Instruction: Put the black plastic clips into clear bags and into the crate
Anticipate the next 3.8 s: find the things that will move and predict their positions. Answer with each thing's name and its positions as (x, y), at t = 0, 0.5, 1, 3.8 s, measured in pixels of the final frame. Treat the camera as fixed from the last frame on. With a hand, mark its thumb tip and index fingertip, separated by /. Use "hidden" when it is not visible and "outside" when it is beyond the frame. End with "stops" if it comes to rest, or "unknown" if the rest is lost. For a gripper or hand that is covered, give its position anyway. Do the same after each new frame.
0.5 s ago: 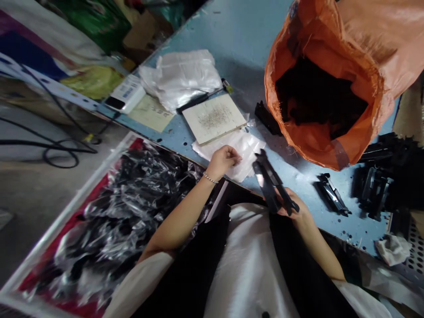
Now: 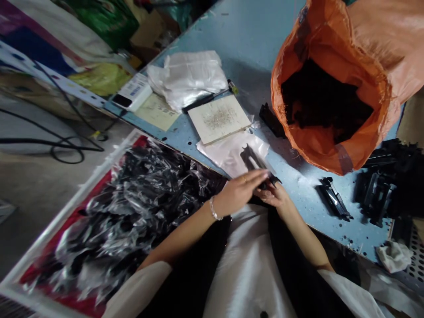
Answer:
black plastic clip: (259, 167) (181, 182) hidden hidden
black plastic clip: (335, 199) (335, 199) (333, 196) (269, 159)
clear plastic bag: (256, 162) (185, 181) hidden hidden
left hand: (248, 183)/(268, 170) (192, 185)/(195, 178) (196, 184)/(192, 189) unknown
right hand: (262, 180)/(261, 188) (266, 189)/(262, 182) (331, 195)/(334, 188) (280, 174)/(276, 169)

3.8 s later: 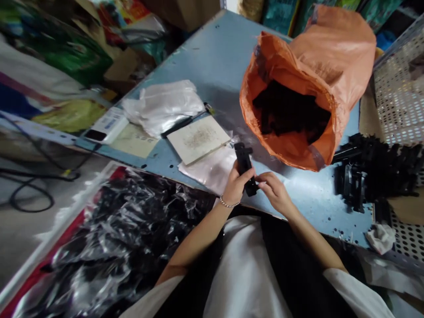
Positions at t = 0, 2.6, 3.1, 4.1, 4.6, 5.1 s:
black plastic clip: (246, 168) (299, 187) stops
black plastic clip: hidden hidden (285, 162) (275, 183) (260, 177) (270, 188)

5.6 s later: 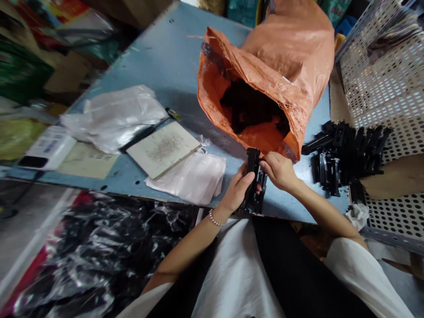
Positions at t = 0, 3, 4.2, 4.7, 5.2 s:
black plastic clip: (260, 193) (260, 193) (260, 193) (260, 193) (276, 187)
black plastic clip: (251, 177) (248, 189) stops
black plastic clip: hidden hidden (247, 171) (236, 172) (226, 182)
left hand: (255, 171)/(257, 163) (233, 180)/(231, 168) (251, 181)/(243, 157) (244, 173)/(237, 159) (221, 171)/(225, 169)

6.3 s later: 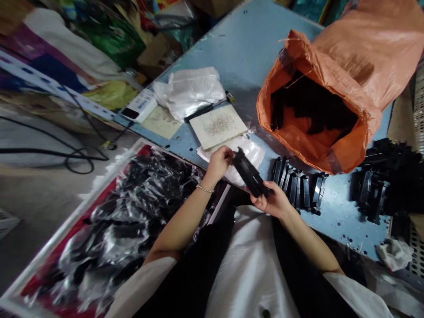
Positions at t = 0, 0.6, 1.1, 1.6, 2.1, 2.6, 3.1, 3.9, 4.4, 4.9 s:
black plastic clip: (279, 174) (279, 174) (279, 180) (275, 165) (254, 172) (263, 169) (266, 188) hidden hidden hidden
black plastic clip: (250, 173) (248, 162) hidden hidden hidden hidden hidden hidden hidden hidden
clear plastic bag: hidden hidden (241, 160) (243, 158) (243, 159) (241, 160) (254, 156) hidden hidden hidden
left hand: (232, 157)/(231, 157) (250, 198)/(266, 180) (162, 198)/(154, 207) (250, 163)/(249, 166) (226, 156)/(233, 154) (230, 171)/(238, 153) (239, 164)/(240, 146) (152, 194)/(153, 200) (230, 168)/(229, 166) (235, 156)/(234, 156)
right hand: (263, 181)/(253, 189) (245, 192)/(246, 179) (279, 167)/(270, 166) (279, 172)/(276, 163) (255, 182)/(255, 184) (264, 180)/(258, 183) (275, 197)/(270, 200) (298, 182)/(293, 178) (288, 197)/(294, 195) unknown

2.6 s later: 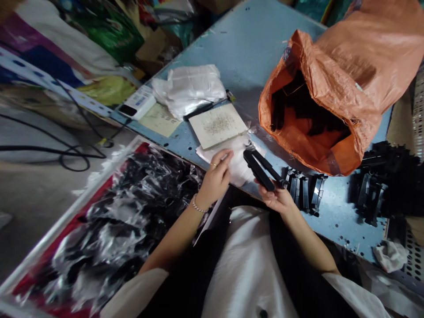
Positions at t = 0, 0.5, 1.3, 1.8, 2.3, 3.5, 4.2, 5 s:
black plastic clip: (305, 192) (305, 192) (305, 192) (305, 192) (305, 192) (301, 193) (272, 179) (257, 172)
black plastic clip: (263, 170) (266, 190) hidden hidden hidden hidden hidden hidden
clear plastic bag: (242, 161) (255, 156) hidden hidden hidden hidden hidden hidden
left hand: (230, 171)/(239, 153) (239, 165)/(241, 146) (151, 193)/(152, 199) (230, 168)/(229, 166) (235, 156)/(234, 156) unknown
right hand: (265, 181)/(258, 183) (275, 198)/(270, 201) (298, 184)/(293, 179) (287, 198)/(293, 196) unknown

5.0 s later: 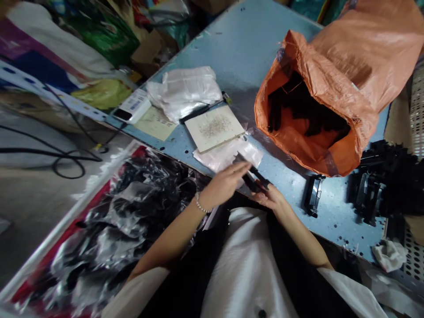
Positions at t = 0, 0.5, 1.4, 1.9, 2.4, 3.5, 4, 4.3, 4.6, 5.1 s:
black plastic clip: (313, 195) (313, 195) (317, 196) (304, 201) (286, 188) (256, 173) (95, 201) hidden hidden hidden
black plastic clip: (252, 176) (243, 175) hidden hidden hidden hidden hidden hidden hidden hidden
clear plastic bag: hidden hidden (237, 163) (241, 161) (243, 164) (253, 167) (105, 197) hidden hidden hidden
left hand: (236, 176)/(252, 164) (247, 202)/(257, 189) (159, 204)/(153, 205) (245, 170)/(245, 169) (247, 167)/(244, 168) (255, 197)/(274, 183) (145, 197)/(149, 196) unknown
right hand: (256, 185)/(256, 187) (247, 195)/(245, 193) (317, 198)/(312, 189) (314, 191)/(307, 186) (283, 197)/(281, 204) (258, 185)/(262, 190) (265, 190)/(261, 185) (277, 182)/(272, 178) (300, 156)/(297, 152) (310, 171)/(311, 160)

